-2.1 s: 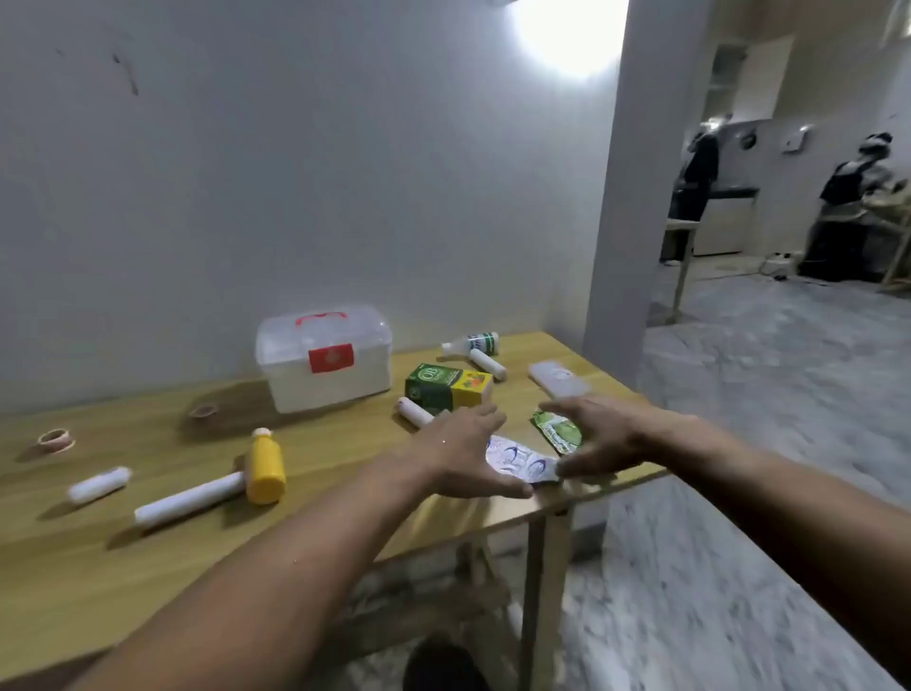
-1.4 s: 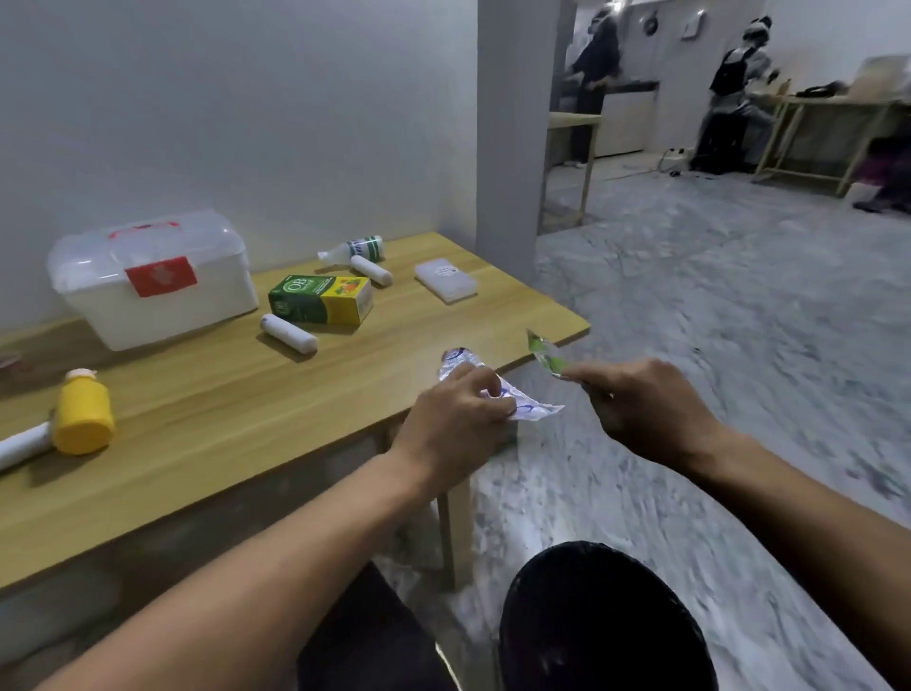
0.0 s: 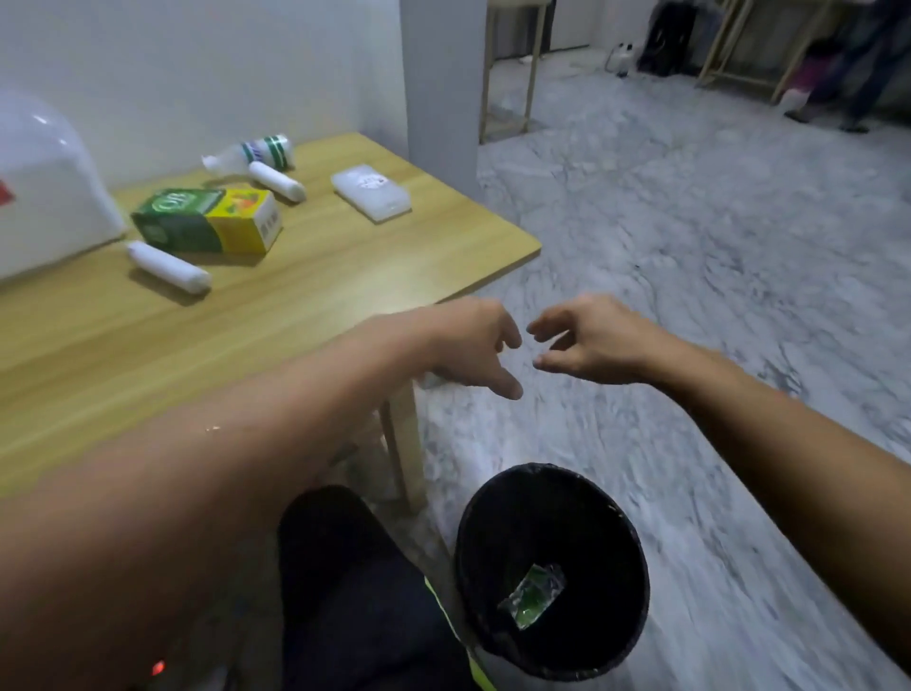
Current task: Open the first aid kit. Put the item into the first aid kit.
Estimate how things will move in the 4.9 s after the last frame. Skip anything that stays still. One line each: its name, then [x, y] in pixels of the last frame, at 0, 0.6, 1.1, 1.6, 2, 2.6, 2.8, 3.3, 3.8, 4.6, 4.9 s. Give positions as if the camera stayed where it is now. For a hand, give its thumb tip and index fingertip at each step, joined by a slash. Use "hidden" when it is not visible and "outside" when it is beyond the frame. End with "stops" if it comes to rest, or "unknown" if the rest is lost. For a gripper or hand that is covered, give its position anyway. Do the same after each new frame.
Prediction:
translucent first aid kit with red latch: [43, 192] [43, 192] [43, 192] outside outside outside outside outside outside outside outside
green and yellow medicine carton: [208, 221] [208, 221] [208, 221] [208, 221] [208, 221] [208, 221] [208, 221] [208, 221] [208, 221] [184, 215] [133, 116]
left hand: [527, 391]/[518, 338] [124, 266]/[96, 237] outside outside outside outside outside outside outside outside outside
right hand: [532, 362]/[530, 329] [235, 206]/[218, 178] outside [30, 217]/outside outside outside outside outside outside [211, 242]/[196, 198] [177, 129]/[160, 91]

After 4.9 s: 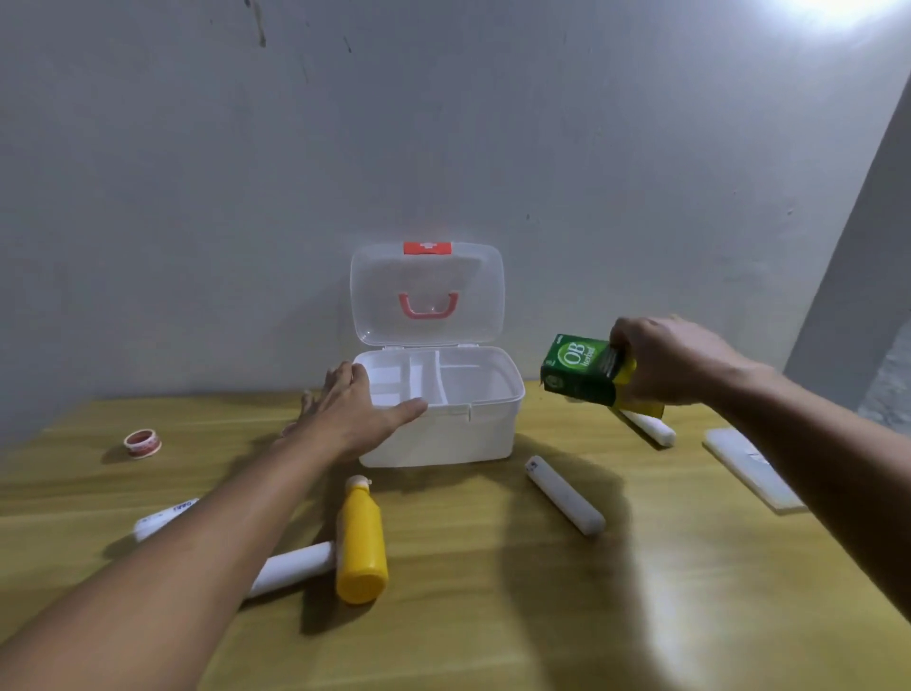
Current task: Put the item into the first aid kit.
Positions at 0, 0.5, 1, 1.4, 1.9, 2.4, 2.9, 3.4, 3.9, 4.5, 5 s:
green and yellow medicine carton: [601, 375] [484, 358] [469, 384] [463, 392] [467, 391] [467, 391] [467, 391] [467, 391] hidden hidden hidden
flat translucent plastic case: [757, 466] [757, 466] [757, 466] [757, 466] [759, 465] [760, 464] [590, 352] [466, 373] [450, 382] [481, 375] [481, 375]
left hand: [426, 397]/[360, 367] [468, 392]/[457, 368] [464, 400]/[448, 402] [457, 404]/[447, 394] [508, 427]/[504, 411] [529, 427]/[535, 428] [471, 385]/[463, 390] [458, 387]/[428, 385] [472, 408]/[435, 371] [501, 395]/[472, 350] [521, 398]/[542, 375]
right hand: [624, 387]/[618, 354] [504, 350]/[502, 333] [473, 399]/[466, 374] [473, 400]/[475, 380] [585, 367]/[577, 361] [743, 479]/[765, 468] [606, 380]/[614, 364] [484, 389]/[484, 361] [449, 399]/[457, 369] [555, 348]/[550, 343] [602, 390]/[586, 372]

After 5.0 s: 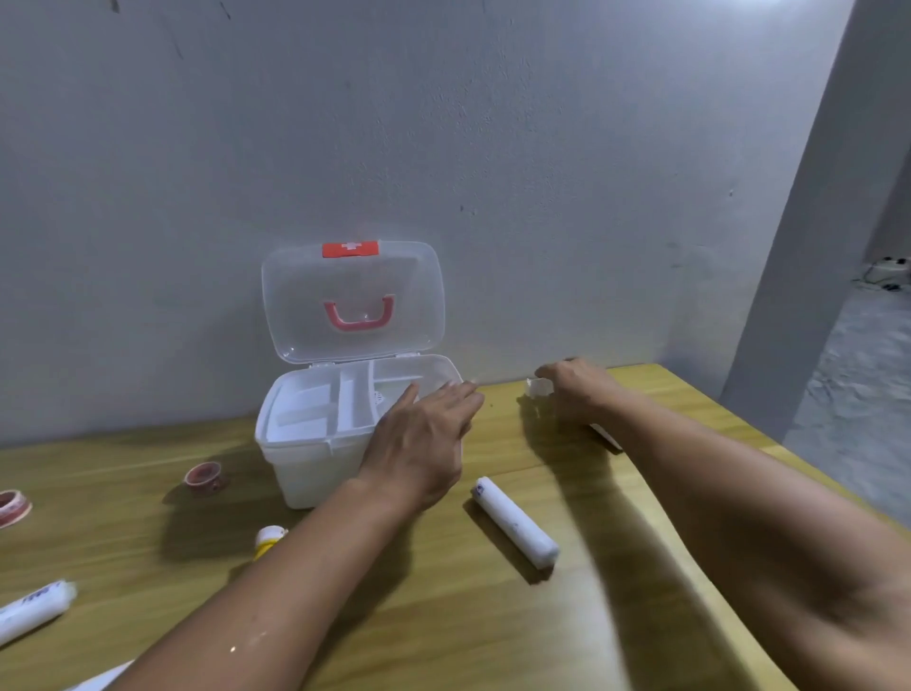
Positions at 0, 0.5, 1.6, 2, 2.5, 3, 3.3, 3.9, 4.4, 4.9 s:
white bottle with green label: [552, 388] [505, 323] [385, 402] [392, 400] stops
yellow bottle with white cap: [268, 547] [268, 547] [268, 547] [275, 610] [391, 568] [450, 349] [425, 378] [425, 397] stops
long white bandage roll: [606, 435] [606, 435] [606, 435] [606, 435] [606, 435] hidden hidden hidden hidden [587, 441]
left hand: [460, 414]/[484, 385] [370, 380]/[367, 369] [320, 425]/[298, 386] [242, 475]/[299, 431] [275, 459]/[319, 412] [382, 457]/[375, 392] [383, 446]/[368, 383] [374, 431]/[366, 398] [383, 427]/[353, 366] [434, 469]/[421, 389]
right hand: [555, 392]/[538, 373] [501, 314]/[507, 297] [388, 397]/[396, 362] [223, 606]/[301, 593] [360, 581]/[391, 549] [428, 356]/[455, 314] [404, 393]/[427, 364] [427, 387]/[437, 384] [477, 376]/[481, 352] [587, 436]/[595, 433]

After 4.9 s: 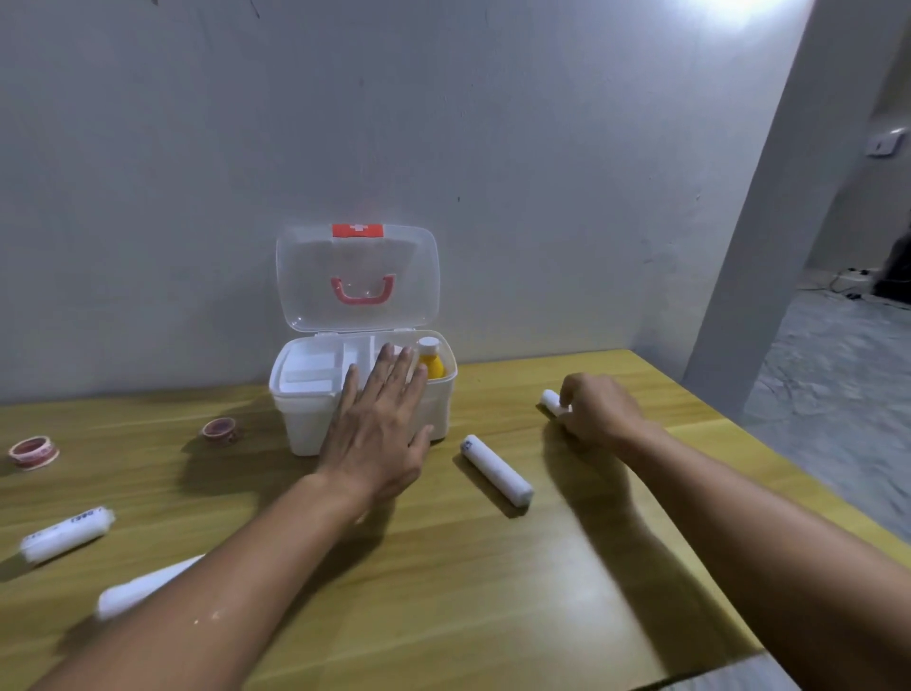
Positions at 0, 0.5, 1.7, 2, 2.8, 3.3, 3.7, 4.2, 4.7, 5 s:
long white bandage roll: [562, 409] [528, 476] hidden hidden [440, 370] stops
long white bandage roll: [149, 587] hidden hidden hidden [153, 598] [139, 594] [137, 582] [78, 539] [258, 342] [333, 333]
short white bandage roll: [67, 534] [67, 534] [67, 534] [67, 534] [67, 534] [67, 534] [67, 534] [81, 512] [249, 335] [264, 348]
left hand: [430, 423]/[421, 355] [384, 401]/[374, 337] [364, 389]/[366, 382] [362, 400]/[358, 351] [207, 593]/[198, 548] [180, 594]/[181, 568] [170, 584]/[171, 559] [103, 550]/[100, 527] [263, 360]/[252, 349] [332, 344]/[320, 335]
right hand: [563, 404]/[570, 403] [487, 437]/[486, 441] [414, 365]/[419, 369] [408, 371]/[420, 330] [334, 430]/[318, 380] [358, 440]/[334, 384] [360, 446]/[335, 383] [357, 467]/[337, 390] [383, 442]/[366, 391] [386, 446]/[369, 394]

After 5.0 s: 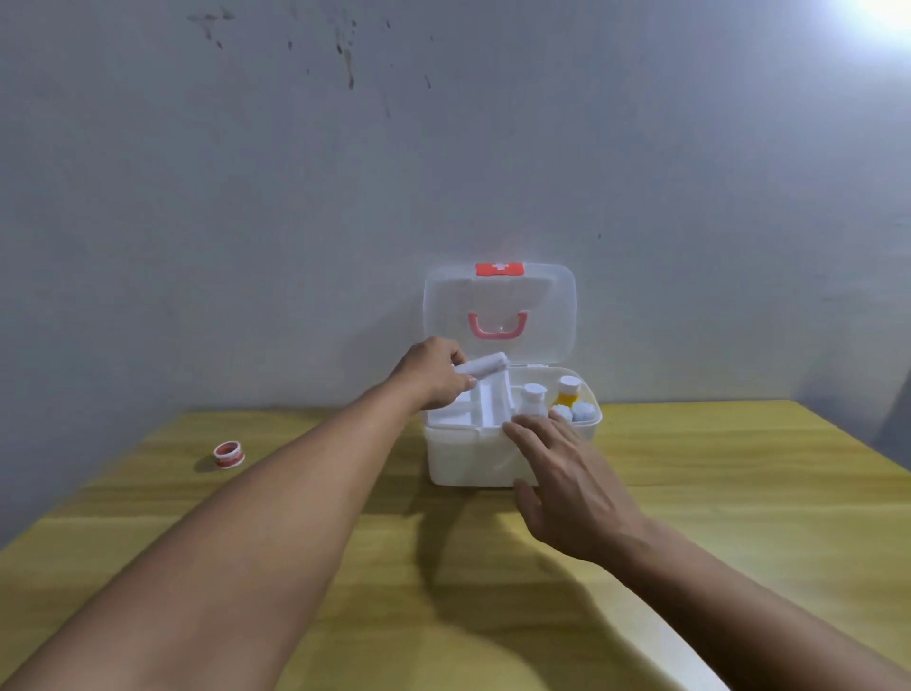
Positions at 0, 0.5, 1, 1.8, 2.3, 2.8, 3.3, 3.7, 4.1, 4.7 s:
long white bandage roll: [478, 368] [493, 399] stops
short white bandage roll: [419, 379] [436, 398] [452, 417] [452, 417] [452, 417] [452, 417] hidden hidden hidden hidden
small red and white tape roll: [229, 454] [229, 454] [229, 454] [246, 454] [332, 420] [430, 382] [438, 398] [444, 410] [442, 409] hidden
small red and white tape roll: [367, 451] [367, 451] [367, 451] [367, 451] [367, 452] [427, 371] [463, 414] stops
left hand: [475, 377]/[463, 368] [479, 356]/[470, 388] [427, 386]/[419, 378] [245, 465]/[247, 462] [384, 474]/[377, 421] [433, 387]/[444, 358] [451, 413]/[478, 364] [440, 408]/[441, 389] [444, 399]/[448, 398] [480, 406]/[470, 397]
right hand: [530, 486]/[514, 431] [530, 486]/[512, 431] [515, 483]/[502, 418] [495, 493]/[487, 427] [492, 490]/[485, 426] [529, 494]/[517, 428] [527, 493]/[516, 426] [526, 493]/[515, 428] [524, 493]/[513, 426] [539, 473]/[533, 415]

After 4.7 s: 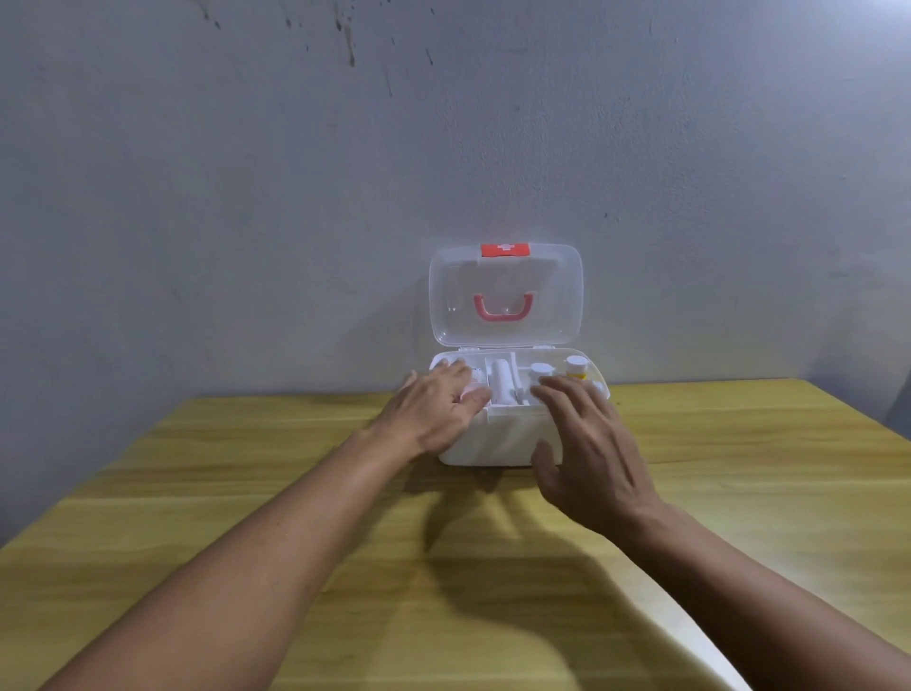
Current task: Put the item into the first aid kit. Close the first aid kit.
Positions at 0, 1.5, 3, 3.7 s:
left hand: [487, 386]/[476, 379] [503, 367]/[478, 354] [506, 426]/[479, 347] [499, 426]/[480, 347]
right hand: [547, 451]/[540, 394] [556, 312]/[568, 290] [531, 421]/[547, 342] [545, 423]/[550, 340]

